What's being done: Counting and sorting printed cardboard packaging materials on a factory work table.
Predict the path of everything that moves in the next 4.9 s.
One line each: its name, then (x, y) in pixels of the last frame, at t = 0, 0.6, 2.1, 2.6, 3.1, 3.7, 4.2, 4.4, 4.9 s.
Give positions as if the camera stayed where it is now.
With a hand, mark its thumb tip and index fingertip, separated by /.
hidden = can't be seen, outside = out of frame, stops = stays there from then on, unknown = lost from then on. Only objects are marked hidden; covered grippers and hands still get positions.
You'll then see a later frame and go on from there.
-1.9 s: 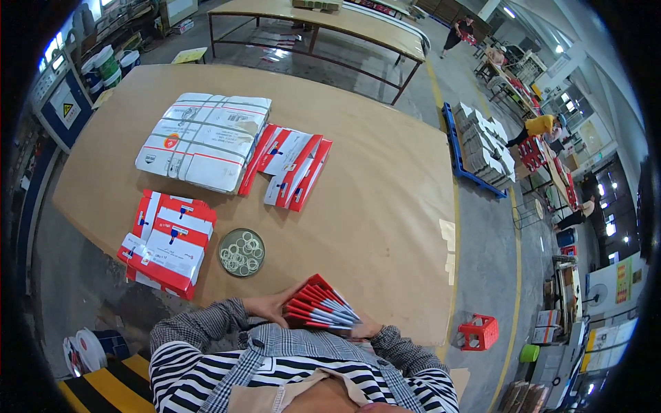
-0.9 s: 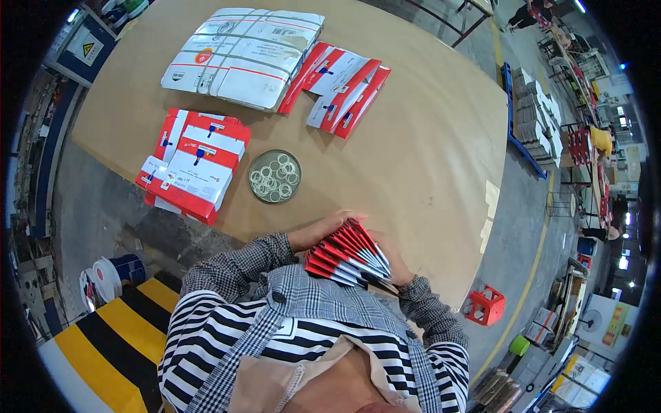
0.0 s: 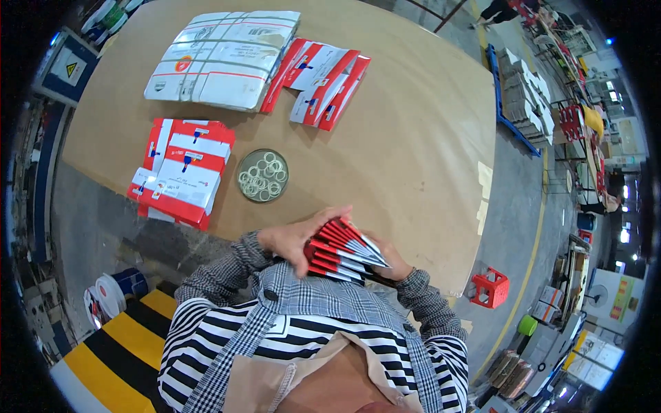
left hand: (298, 287)/(350, 211) (328, 269)/(338, 238) (333, 262)/(335, 225) (334, 259)/(337, 224) (334, 259)/(337, 230) (328, 268)/(334, 238) (332, 269)/(340, 233) (346, 270)/(352, 237) (307, 250)/(336, 211)
right hand: (362, 265)/(354, 231) (352, 276)/(346, 250) (383, 265)/(381, 260) (379, 263)/(382, 259) (530, 284)/(544, 279) (461, 238)/(465, 233) (376, 274)/(377, 227) (357, 288)/(356, 247) (354, 281)/(350, 232)

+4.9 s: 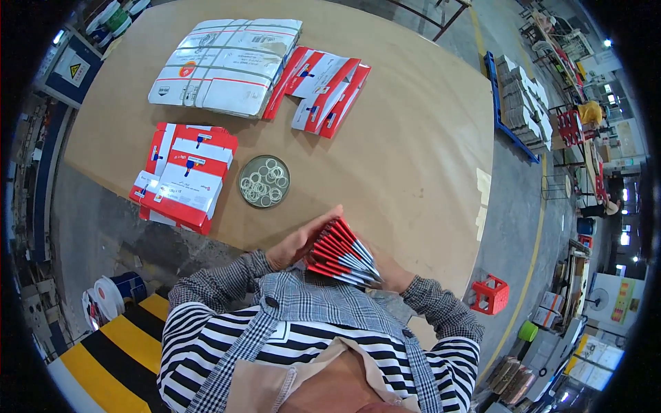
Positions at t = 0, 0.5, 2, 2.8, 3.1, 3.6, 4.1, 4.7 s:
bundle of red and white flat cartons: (341, 255) (345, 258) (346, 246) stops
left hand: (311, 250)/(340, 213) (336, 223)/(356, 216) (325, 219)/(333, 210) (330, 269)/(318, 260) (330, 273)/(317, 262) stops
right hand: (356, 284)/(354, 234) (344, 272)/(352, 231) (345, 271)/(347, 243) (349, 268)/(346, 253) stops

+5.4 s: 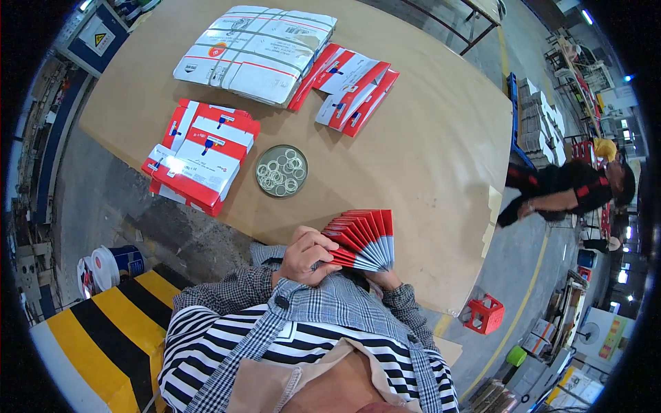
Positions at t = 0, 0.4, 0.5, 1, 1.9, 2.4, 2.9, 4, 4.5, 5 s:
bundle of red and white flat cartons: (360, 242) (361, 241) (362, 240) (360, 241) (349, 253) (343, 257) (318, 244) (306, 239) (336, 240) (358, 231)
few loose red and white flat cartons: hidden hidden hidden hidden (368, 236) (377, 233) (392, 159) (400, 148) stops
rubber band: hidden hidden hidden hidden hidden hidden hidden (292, 158) (333, 193) (382, 229)
left hand: (339, 268)/(328, 259) (342, 264)/(340, 226) (341, 266)/(344, 224) (339, 260)/(340, 236) (337, 265)/(353, 227) (343, 261)/(350, 240) (314, 251)/(315, 233) (300, 245)/(301, 227) (326, 247)/(332, 223) (351, 246)/(369, 216)
right hand: (354, 266)/(356, 247) (356, 265)/(356, 248) (356, 265)/(357, 248) (354, 264)/(358, 246) (351, 268)/(360, 238) (374, 267)/(371, 242) (384, 150)/(383, 146) (292, 159)/(296, 161) (338, 187)/(331, 190) (358, 239)/(361, 185)

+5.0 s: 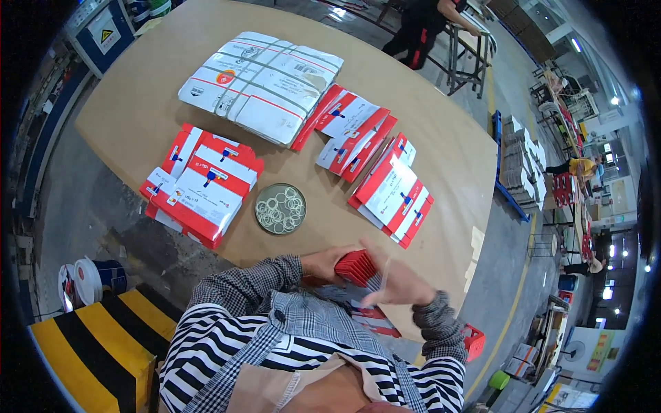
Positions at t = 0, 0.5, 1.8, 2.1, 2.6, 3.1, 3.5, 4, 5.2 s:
bundle of red and white flat cartons: (357, 275) (350, 288) (351, 278) (353, 280) (349, 289) (372, 273) (354, 278) stops
rubber band: (384, 277) (364, 269) hidden hidden hidden hidden hidden hidden hidden
left hand: (351, 288)/(368, 261) (346, 291)/(362, 287) (342, 281)/(355, 255) (336, 292)/(348, 255) (343, 307)/(354, 274) (375, 262)/(372, 243) (374, 228)/(365, 231) (354, 227)/(347, 232) (334, 280)/(327, 257)
right hand: (361, 285)/(367, 237) (345, 290)/(336, 272) (382, 300)/(389, 287) (380, 305)/(384, 285) (355, 308)/(354, 291) (400, 265)/(402, 245) (370, 204)/(374, 205) (365, 203)/(367, 206) (370, 197)/(373, 199)

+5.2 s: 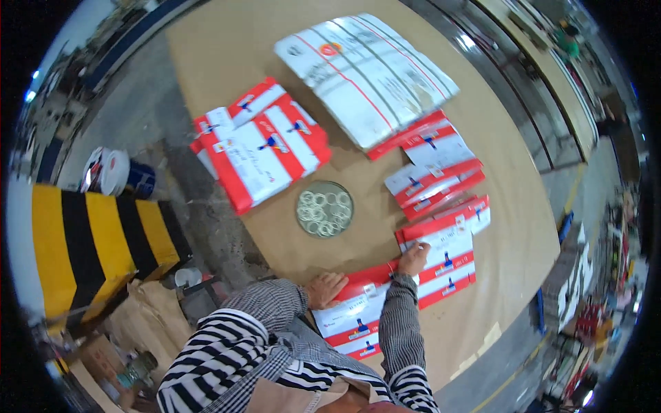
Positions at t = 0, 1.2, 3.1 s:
bundle of red and white flat cartons: (353, 312) (309, 137) (246, 129)
left hand: (339, 303)/(345, 278) (246, 167)/(233, 163) (425, 214)/(429, 178)
right hand: (419, 242)/(420, 245) (355, 109)/(358, 111) (445, 233)/(447, 205)

